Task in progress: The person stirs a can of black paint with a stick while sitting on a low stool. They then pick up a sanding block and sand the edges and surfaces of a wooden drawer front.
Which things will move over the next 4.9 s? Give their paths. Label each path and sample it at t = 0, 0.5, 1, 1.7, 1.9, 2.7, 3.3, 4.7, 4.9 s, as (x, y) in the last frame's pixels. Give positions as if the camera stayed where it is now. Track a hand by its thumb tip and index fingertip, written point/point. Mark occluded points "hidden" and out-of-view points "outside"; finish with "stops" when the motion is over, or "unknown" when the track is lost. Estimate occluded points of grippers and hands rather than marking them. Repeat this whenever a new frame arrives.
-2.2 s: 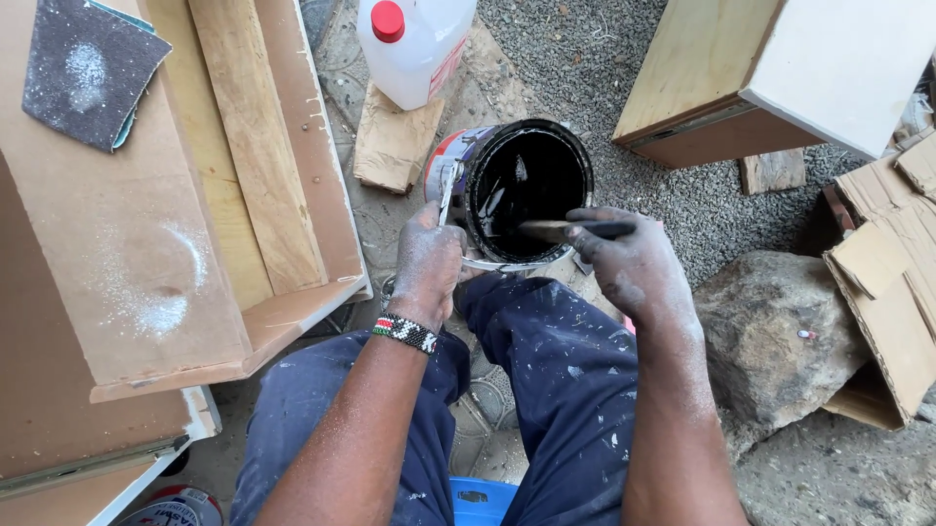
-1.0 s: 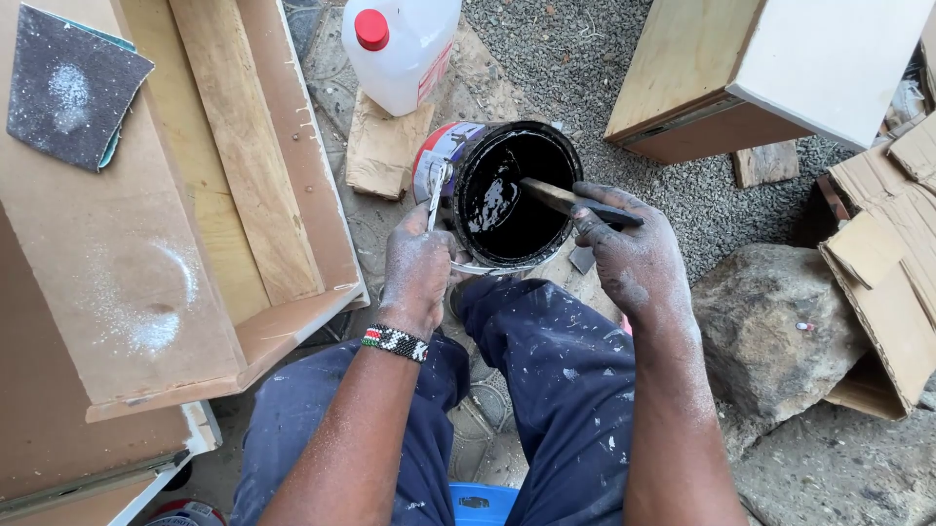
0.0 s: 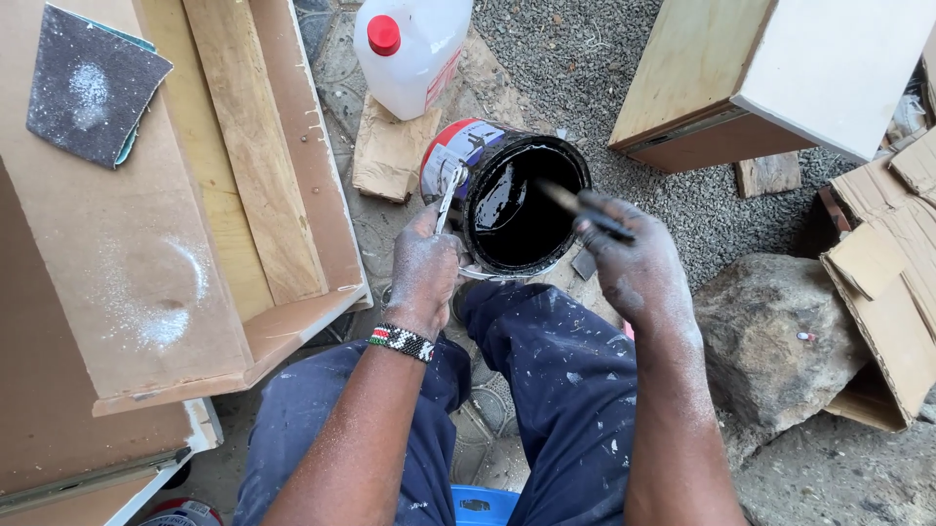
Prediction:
can of black paint: (510, 199) (507, 199) (517, 202) (528, 207) (531, 200) (504, 163) (499, 160) (488, 161) (487, 155)
wooden stirring stick: (572, 205) (544, 233) (532, 247) (579, 215) (538, 206) (529, 217) (530, 219) (518, 211) (510, 215)
left hand: (453, 250)/(444, 204) (455, 252)/(446, 203) (462, 252)/(454, 207) (470, 255)/(467, 208) (473, 250)/(471, 204) (445, 246)/(429, 192) (451, 239)/(444, 178) (448, 232)/(432, 163) (442, 227)/(427, 158)
right hand: (582, 225)/(581, 197) (565, 235)/(555, 211) (546, 238)/(551, 238) (589, 217)/(592, 199) (551, 222)/(547, 202) (549, 229)/(547, 204) (547, 228)/(544, 205) (559, 216)/(551, 193) (549, 231)/(541, 205)

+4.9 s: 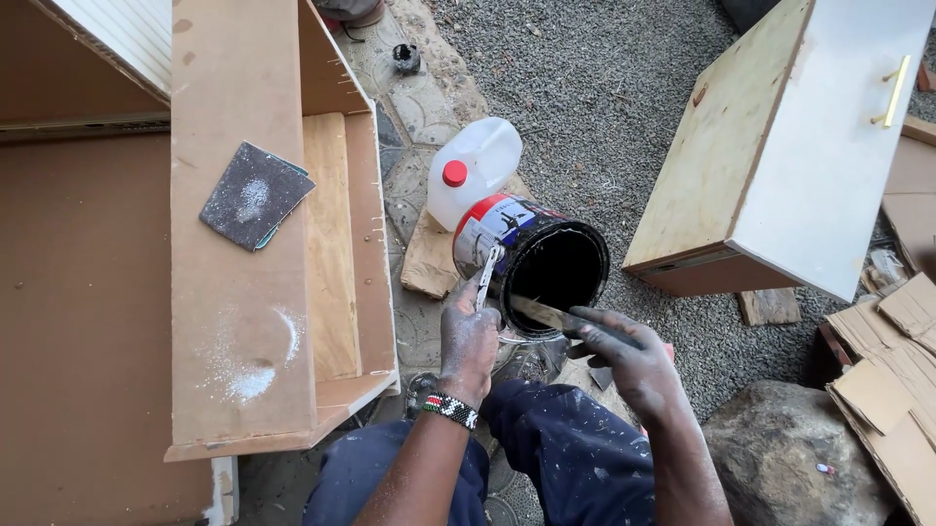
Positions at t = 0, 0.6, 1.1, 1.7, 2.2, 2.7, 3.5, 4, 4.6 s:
can of black paint: (532, 267) (530, 271) (531, 266) (526, 265) (527, 263) (515, 265) (511, 269) (493, 264) (515, 264)
wooden stirring stick: (550, 316) (563, 304) (566, 308) (580, 288) (609, 296) (672, 316) (647, 311) (685, 319) (663, 313)
left hand: (491, 320)/(483, 265) (497, 325)/(490, 271) (491, 328)/(484, 278) (488, 325)/(481, 276) (491, 323)/(482, 269) (475, 315)/(463, 270) (476, 320)/(466, 275) (465, 313)/(452, 274) (473, 312)/(466, 277)
right hand: (583, 331)/(575, 310) (596, 319)/(588, 294) (592, 318)/(588, 297) (598, 318)/(598, 294) (660, 298)/(642, 288) (704, 308)/(710, 313) (677, 312)/(679, 303) (726, 326)/(724, 321) (698, 315)/(692, 311)

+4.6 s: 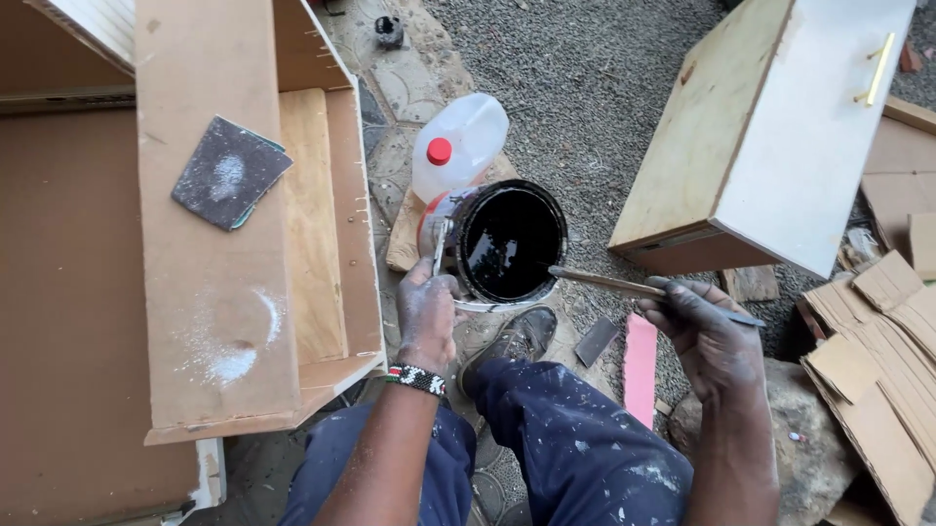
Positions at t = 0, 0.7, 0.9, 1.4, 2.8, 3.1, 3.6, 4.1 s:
can of black paint: (497, 243) (490, 233) (467, 230) (480, 236) (542, 256) (606, 289) (695, 410) (632, 421)
wooden stirring stick: (643, 291) (632, 287) (640, 288) (636, 291) (694, 329) (720, 382) (776, 516) (726, 482)
left hand: (455, 292)/(448, 257) (433, 293)/(425, 260) (440, 288)/(428, 253) (446, 292)/(438, 260) (490, 304)/(481, 269) (555, 330)/(542, 289) (671, 379)/(666, 375) (610, 387)/(598, 382)
right hand: (678, 292)/(672, 288) (676, 309)/(674, 287) (687, 319)/(685, 298) (698, 316)/(695, 299) (735, 384)/(722, 350) (768, 438)/(756, 394) outside outside

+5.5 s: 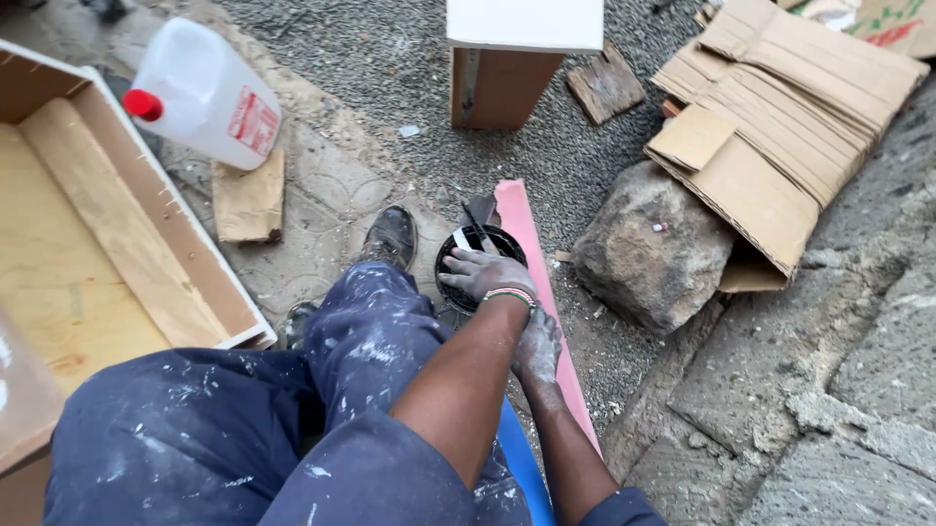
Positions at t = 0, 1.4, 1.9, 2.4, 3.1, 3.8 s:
wooden stirring stick: (481, 234) hidden hidden hidden (417, 237) (417, 237)
folded dark sandpaper: outside outside outside (13, 195) (140, 183) (150, 212)
brown wooden drawer with metal slide: (102, 241) (94, 230) (122, 196) (123, 243) (93, 241) (123, 290)
left hand: (490, 258)/(472, 251) outside outside outside (100, 289)/(5, 256) (237, 329)/(242, 334)
right hand: (513, 340)/(536, 307) outside outside outside (124, 166)/(117, 157) (119, 184)/(111, 172)

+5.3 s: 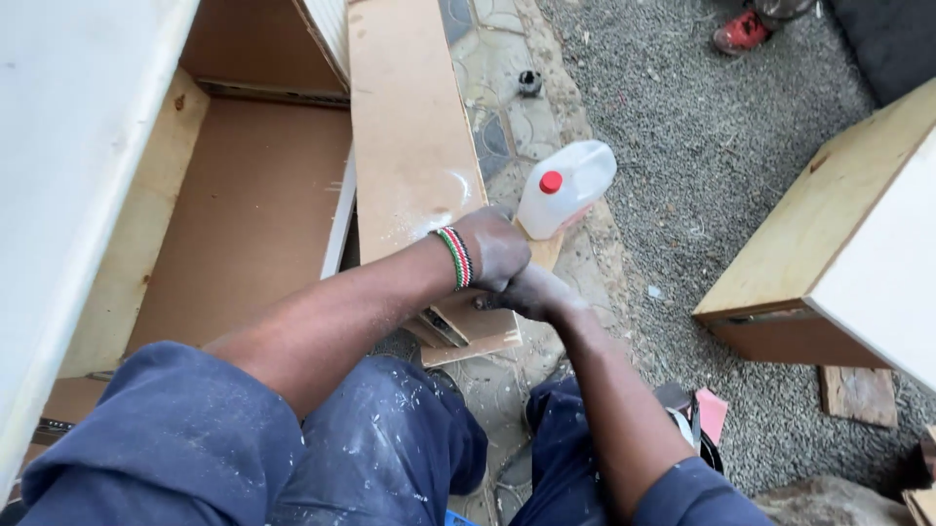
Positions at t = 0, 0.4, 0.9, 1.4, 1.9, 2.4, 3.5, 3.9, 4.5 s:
folded dark sandpaper: hidden hidden hidden hidden (534, 202) (519, 290) (519, 404) (523, 452) (530, 472)
brown wooden drawer with metal slide: (421, 183) (415, 185) (430, 209) (423, 193) (425, 200) (429, 208) (425, 271) (430, 282) (418, 287)
left hand: (511, 268)/(504, 265) (510, 228)/(510, 231) (413, 262)/(376, 277) (424, 239)/(355, 238) (425, 207)/(334, 189) (425, 190)/(338, 170) (388, 428)/(344, 378) (436, 449)/(438, 435) (376, 432)/(380, 424)
right hand: (484, 290)/(476, 276) (442, 266)/(461, 259) (439, 187)/(466, 182) (449, 189)/(475, 183) (513, 193)/(514, 177) (487, 300)/(492, 272) (510, 391)/(503, 378) (518, 458)/(519, 454) (524, 509)/(541, 448)

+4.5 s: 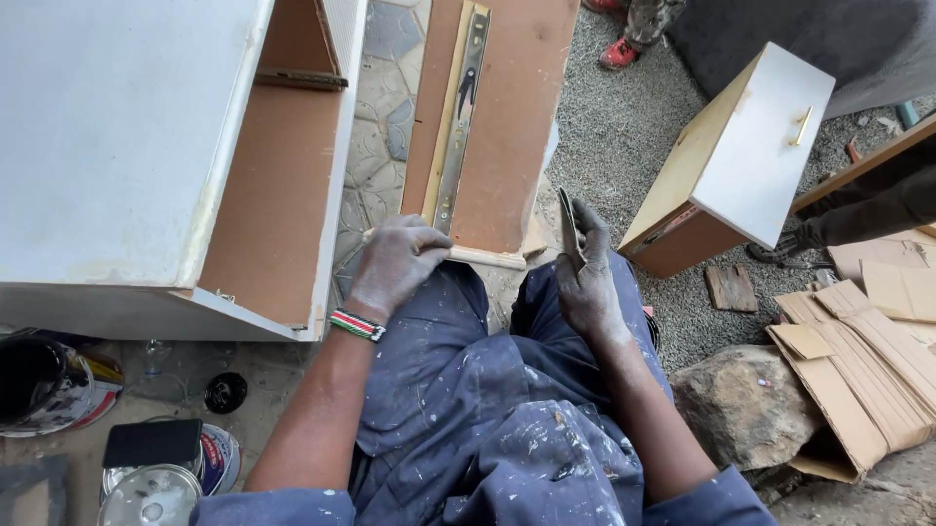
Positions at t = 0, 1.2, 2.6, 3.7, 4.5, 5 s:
folded dark sandpaper: (570, 228) (457, 279) (517, 282) (522, 270) (551, 264) (542, 264)
brown wooden drawer with metal slide: (483, 129) (485, 106) (483, 151) (487, 158) stops
left hand: (448, 253)/(451, 244) (441, 259)/(423, 248) (431, 261)/(408, 246) (407, 243)/(404, 234) (391, 233)/(409, 235) (484, 281)/(483, 259)
right hand: (565, 265)/(577, 206) (481, 299)/(454, 247) (532, 283)/(508, 265) (504, 290)/(498, 249) (538, 279)/(529, 252) (528, 284)/(516, 254)

